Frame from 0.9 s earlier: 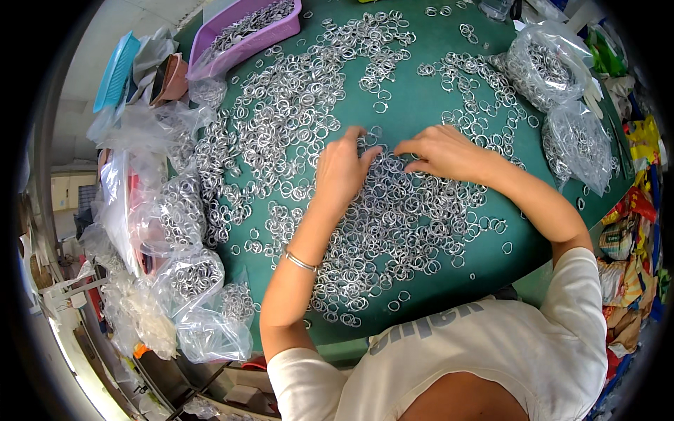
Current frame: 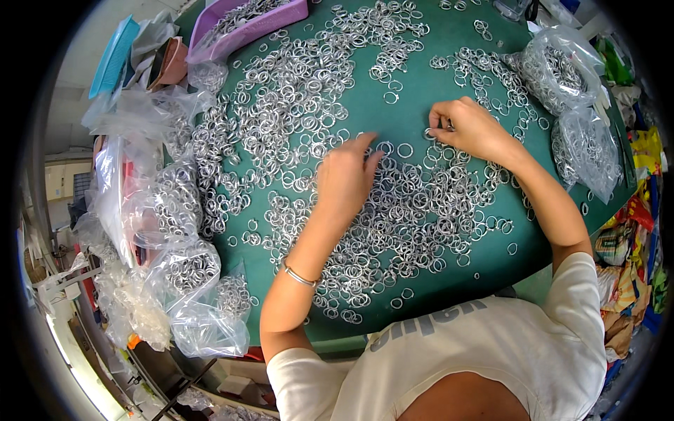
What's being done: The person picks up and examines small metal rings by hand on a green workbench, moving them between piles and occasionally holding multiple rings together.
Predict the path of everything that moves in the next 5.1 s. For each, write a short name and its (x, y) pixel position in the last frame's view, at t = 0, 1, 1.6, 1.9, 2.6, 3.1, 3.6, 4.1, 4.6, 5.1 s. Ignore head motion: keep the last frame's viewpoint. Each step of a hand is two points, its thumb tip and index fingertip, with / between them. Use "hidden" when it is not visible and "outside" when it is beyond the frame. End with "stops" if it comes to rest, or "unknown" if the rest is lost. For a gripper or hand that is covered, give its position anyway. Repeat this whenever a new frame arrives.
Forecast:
bunch of silver metal rings: (444, 123) (440, 131) (433, 137) (430, 139) (439, 193) (457, 226) (510, 215) hidden hidden hidden
small bunch of silver metal rings: hidden hidden hidden hidden (384, 203) (230, 202) hidden hidden hidden hidden
left hand: (375, 154)/(370, 139) (387, 155)/(382, 141) (367, 165)/(364, 151) (362, 174)/(359, 158) (412, 204)/(404, 195) (235, 204)/(227, 200) (224, 203)/(223, 195) (372, 195)/(382, 178) (393, 217)/(408, 199) (440, 240)/(468, 224)
right hand: (429, 131)/(436, 127) (421, 142)/(414, 137) (397, 165)/(388, 153) (410, 149)/(412, 145) (425, 199)/(421, 191) (439, 235)/(440, 236) (486, 212)/(479, 217) (465, 190)/(469, 187) (511, 181)/(512, 171) (510, 189)/(509, 177)

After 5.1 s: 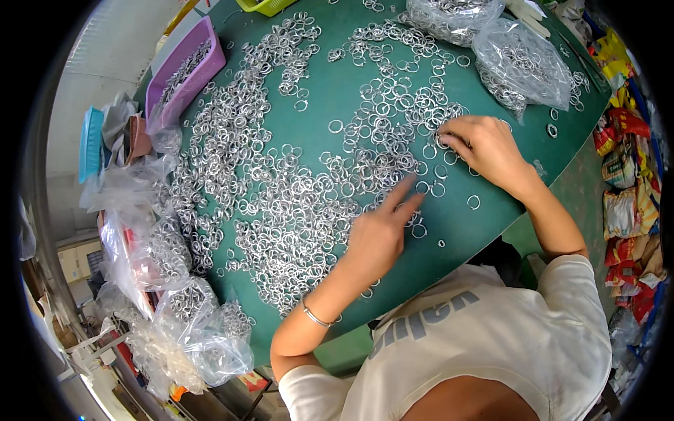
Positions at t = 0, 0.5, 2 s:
bunch of silver metal rings: hidden (444, 124) (444, 180)
left hand: (390, 219)/(414, 194) (374, 208)/(393, 181) (404, 187)/(402, 172)
right hand: (446, 141)/(440, 130) (421, 136)/(427, 131) (419, 160)/(419, 178)

